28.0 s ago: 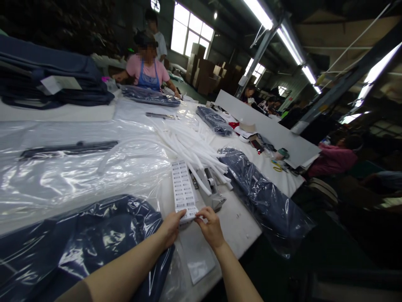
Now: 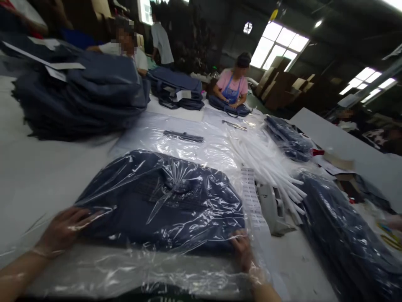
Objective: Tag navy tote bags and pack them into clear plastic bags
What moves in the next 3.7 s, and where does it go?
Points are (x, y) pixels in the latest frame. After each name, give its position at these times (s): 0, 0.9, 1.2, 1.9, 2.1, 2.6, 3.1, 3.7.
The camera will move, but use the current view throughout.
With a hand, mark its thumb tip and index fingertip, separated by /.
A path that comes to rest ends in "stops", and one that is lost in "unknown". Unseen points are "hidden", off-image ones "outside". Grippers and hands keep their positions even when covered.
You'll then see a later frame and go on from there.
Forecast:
navy tote bag: (163, 203) (162, 201) (161, 196) (161, 196) (162, 198) (157, 194) stops
clear plastic bag: (160, 222) (158, 218) (154, 217) (158, 214) (157, 217) (153, 214) (169, 212) (171, 214)
left hand: (83, 217)/(100, 216) (84, 236)/(93, 226) (145, 271)/(150, 271) (175, 251)/(178, 257) (176, 262)/(181, 266) (193, 241)/(202, 217) (184, 248)/(198, 227) (179, 266)/(197, 249)
right hand: (236, 239)/(227, 238) (191, 242)/(182, 227) (190, 232)/(179, 222) (182, 233)/(178, 219) (185, 233)/(178, 220) (186, 240)/(184, 225) (268, 264)/(269, 262) (281, 272)/(268, 264)

